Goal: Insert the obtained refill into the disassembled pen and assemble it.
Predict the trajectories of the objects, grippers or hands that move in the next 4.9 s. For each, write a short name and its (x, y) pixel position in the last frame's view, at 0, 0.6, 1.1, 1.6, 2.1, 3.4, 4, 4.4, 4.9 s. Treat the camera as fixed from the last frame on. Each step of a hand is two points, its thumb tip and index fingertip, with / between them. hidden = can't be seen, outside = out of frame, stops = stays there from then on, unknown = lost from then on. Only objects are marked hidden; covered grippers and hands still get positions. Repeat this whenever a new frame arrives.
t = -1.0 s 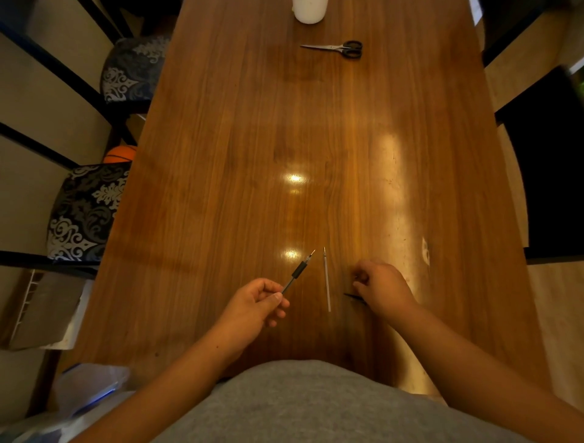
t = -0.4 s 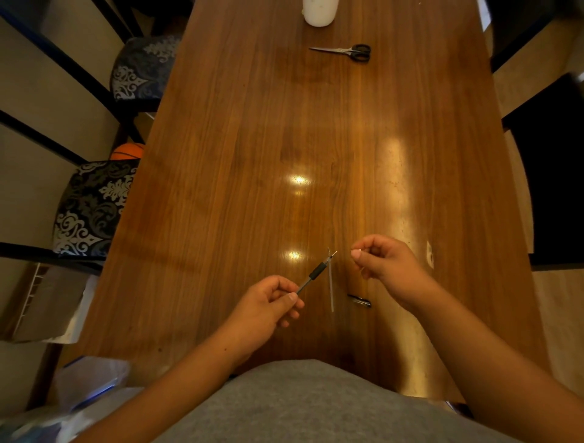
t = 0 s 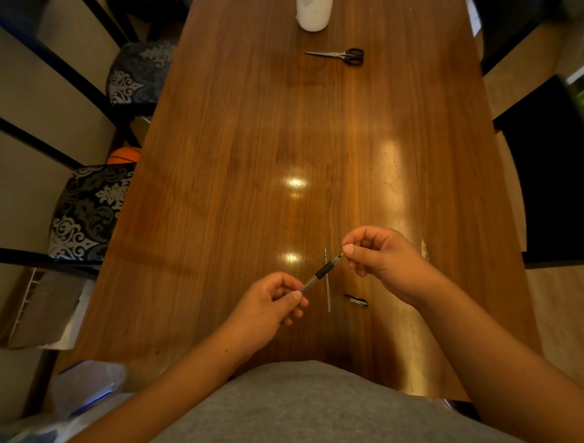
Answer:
pen barrel with black grip: (309, 283) (307, 282) (308, 276) (310, 278) (312, 279) (309, 274) (287, 289) (297, 284) (300, 280)
silver pen tip cone: (347, 249) (340, 253) (338, 240) (340, 244) (342, 246) hidden (312, 266) (331, 263) hidden
black and clear pen cap: (357, 301) (357, 301) (357, 301) (357, 301) (357, 301) (357, 301) (358, 299) (357, 259) (349, 255)
left hand: (296, 293)/(304, 288) (295, 292)/(303, 288) (296, 283)/(307, 281) (298, 286)/(309, 286) (298, 288)/(309, 287) (300, 282)/(305, 279) (278, 300)/(282, 297) (288, 292)/(292, 288) (290, 289)/(295, 283)
right hand: (343, 250)/(342, 248) (333, 256)/(332, 255) (338, 241)/(327, 233) (338, 247)/(328, 245) (339, 250)/(330, 246) (337, 247)/(335, 251) (354, 303)/(358, 298) (355, 259)/(353, 256) (352, 255)/(344, 252)

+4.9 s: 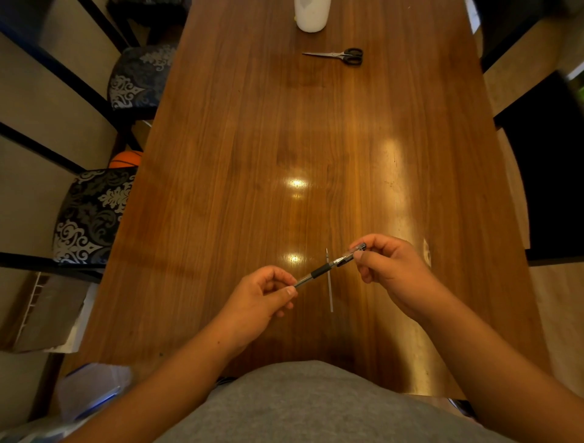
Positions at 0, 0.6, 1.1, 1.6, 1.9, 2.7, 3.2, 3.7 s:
pen barrel with black grip: (302, 281) (315, 278) (319, 277) (322, 274) (321, 281) (281, 298) (299, 285) (303, 283)
black and clear pen cap: (350, 256) (347, 242) (344, 234) (346, 229) (334, 238) (288, 272) (309, 258) (308, 258)
left hand: (292, 290)/(297, 284) (306, 285)/(315, 284) (315, 283)/(327, 284) (321, 283)/(326, 281) (322, 293)/(320, 289) (284, 301)/(277, 309) (304, 287)/(295, 291) (309, 286)/(299, 292)
right hand: (354, 255)/(345, 252) (345, 242)/(341, 235) (343, 234)/(333, 225) (343, 232)/(335, 225) (330, 239)/(325, 232) (364, 306)/(376, 277) stops

